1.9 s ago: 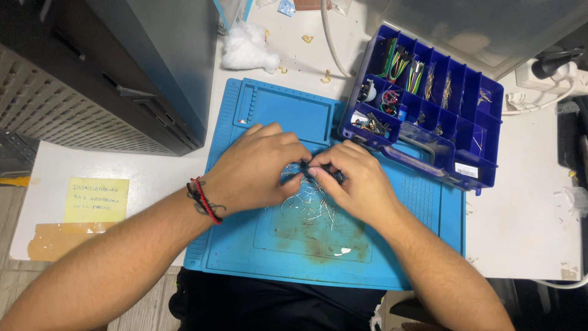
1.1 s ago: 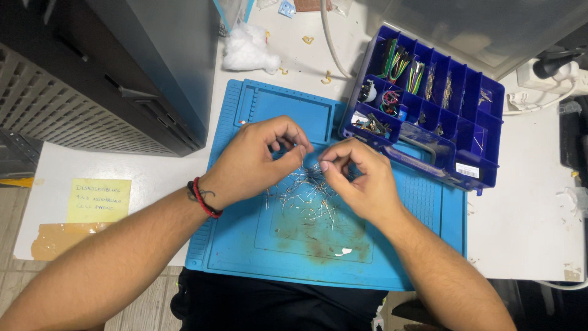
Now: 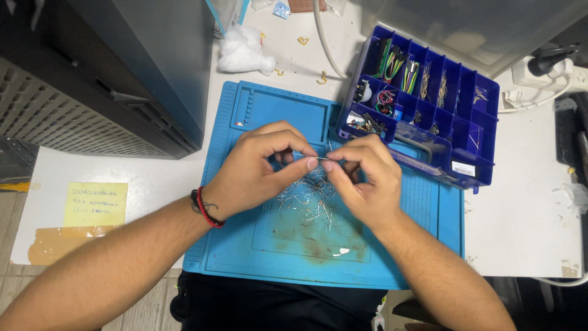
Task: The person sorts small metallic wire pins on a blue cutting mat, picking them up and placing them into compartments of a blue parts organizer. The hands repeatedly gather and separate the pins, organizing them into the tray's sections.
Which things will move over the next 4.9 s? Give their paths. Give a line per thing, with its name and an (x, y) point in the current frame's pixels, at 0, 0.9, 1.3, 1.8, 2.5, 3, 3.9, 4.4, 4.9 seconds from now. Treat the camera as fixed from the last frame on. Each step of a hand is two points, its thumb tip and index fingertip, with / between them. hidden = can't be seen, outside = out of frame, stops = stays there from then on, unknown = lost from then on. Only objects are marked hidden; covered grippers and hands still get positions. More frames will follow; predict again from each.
thin metal wire pin: (320, 159) (322, 164) (320, 151) (319, 158) (335, 152) (325, 158) stops
left hand: (311, 163)/(316, 159) (310, 160)/(317, 159) (304, 156)/(308, 152) (310, 158)/(316, 151) (319, 166)/(326, 166) (316, 163)/(325, 162) (313, 163)/(322, 162) (305, 162)/(318, 158) (304, 161)/(319, 157)
right hand: (328, 158)/(331, 155) (333, 159)/(330, 162) (342, 150)/(331, 149) (321, 162)/(337, 137) (330, 163)/(351, 131) (328, 163)/(346, 138) (330, 161)/(342, 137) (325, 159)/(328, 153) (328, 153)/(327, 155)

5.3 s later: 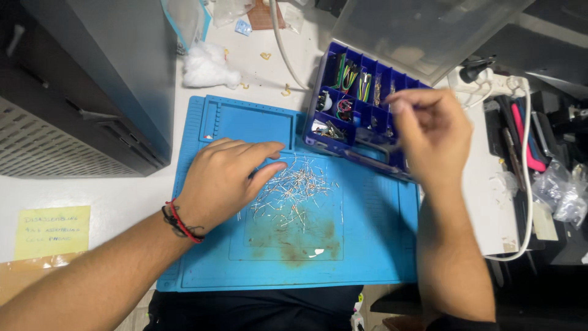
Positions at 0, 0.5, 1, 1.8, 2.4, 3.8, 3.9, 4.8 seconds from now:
thin metal wire pin: hidden hidden hidden (277, 168) (282, 170) (287, 167) (288, 163) (290, 173)
left hand: (276, 167)/(282, 150) (264, 153)/(271, 144) (247, 175)/(251, 175) (262, 167)/(263, 167) (268, 176)/(268, 162) (276, 172)/(282, 168) (276, 169)/(286, 165) (286, 178)/(295, 178)
right hand: (398, 101)/(403, 100) (383, 81)/(384, 69) (287, 166)/(282, 161) (288, 168)/(282, 167) (290, 168)/(286, 165) (293, 161)/(291, 158) (293, 161)/(292, 156) (292, 172)/(294, 168)

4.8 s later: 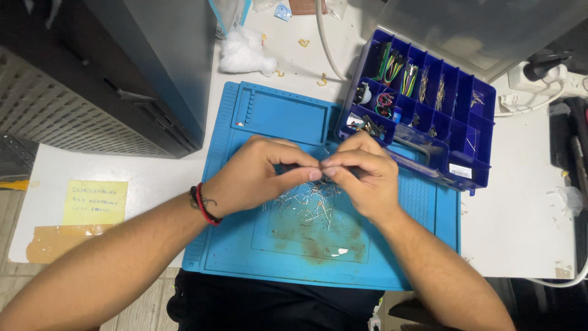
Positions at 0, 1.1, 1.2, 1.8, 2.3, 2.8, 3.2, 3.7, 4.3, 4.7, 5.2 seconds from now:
thin metal wire pin: (321, 167) (318, 167) (317, 167) (320, 164) (317, 165) (318, 161) (316, 157) (319, 159) (321, 157) (323, 159) (316, 150)
left hand: (316, 173)/(325, 174) (309, 174)/(315, 170) (308, 173)/(315, 170) (305, 165)/(312, 161) (308, 168)/(311, 166) (304, 163)/(310, 159) (307, 157)/(313, 153) (309, 162)/(315, 158) (307, 160)/(315, 156) (311, 164)/(319, 158) (304, 152)/(313, 147)
right hand: (323, 167)/(325, 162) (322, 164)/(322, 163) (322, 165)/(322, 163) (328, 156)/(326, 152) (322, 163)/(321, 159) (328, 157)/(326, 155) (328, 160)/(325, 159) (326, 159)/(326, 156) (326, 158)/(329, 155) (330, 155)/(331, 158) (318, 161)/(322, 150)

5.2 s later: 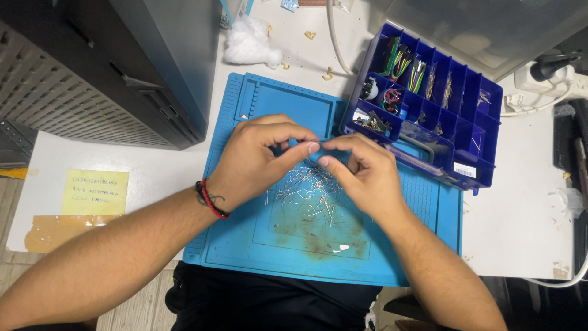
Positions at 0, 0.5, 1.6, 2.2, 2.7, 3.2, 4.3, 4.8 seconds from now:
thin metal wire pin: (321, 144) (326, 155) (325, 154) (324, 150) hidden hidden hidden hidden
left hand: (310, 146)/(319, 142) (315, 159)/(323, 153) (316, 157)/(322, 152) (307, 150)/(312, 148) (308, 143)/(308, 142) (320, 165)/(323, 159) (314, 162)/(324, 148) (315, 169)/(316, 160)
right hand: (322, 156)/(326, 145) (330, 154)/(329, 152) (331, 151)/(331, 149) (330, 154)/(330, 152) (393, 122)/(389, 120) (483, 90)/(493, 82) (427, 111)/(430, 115) (484, 84)/(500, 61)

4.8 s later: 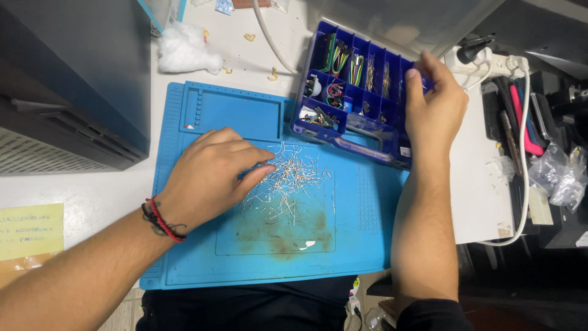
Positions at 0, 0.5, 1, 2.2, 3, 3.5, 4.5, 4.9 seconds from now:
thin metal wire pin: hidden hidden (280, 170) (276, 158) (276, 163) (282, 165) (279, 163) (277, 165)
left hand: (269, 173)/(269, 164) (242, 165)/(265, 154) (258, 172)/(255, 171) (269, 165)/(267, 164) (271, 163)/(272, 162) (270, 164)/(274, 159) (269, 165)/(278, 163) (268, 165)/(274, 167)
right hand: (415, 73)/(425, 51) (289, 174)/(286, 157) (289, 175)/(283, 170) (285, 160)/(284, 160) (283, 167)/(283, 167) (289, 163)/(291, 159) (284, 162)/(283, 157) (284, 166)/(284, 162)

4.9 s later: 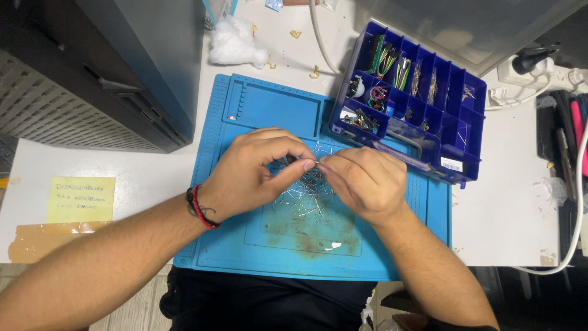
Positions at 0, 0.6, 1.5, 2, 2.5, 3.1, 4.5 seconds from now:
thin metal wire pin: hidden hidden hidden (311, 177) (312, 163) (314, 170) (314, 172)
left hand: (308, 161)/(314, 164) (292, 130)/(297, 128) (279, 156)/(299, 148) (310, 172)/(312, 159) (305, 163)/(310, 162) (309, 165)/(311, 161) (311, 175)/(312, 172)
right hand: (324, 164)/(324, 160) (407, 102)/(407, 112) (316, 190)/(307, 163) (318, 176)/(318, 173) (316, 175)/(318, 157) (310, 171)/(319, 160) (321, 171)/(316, 170)

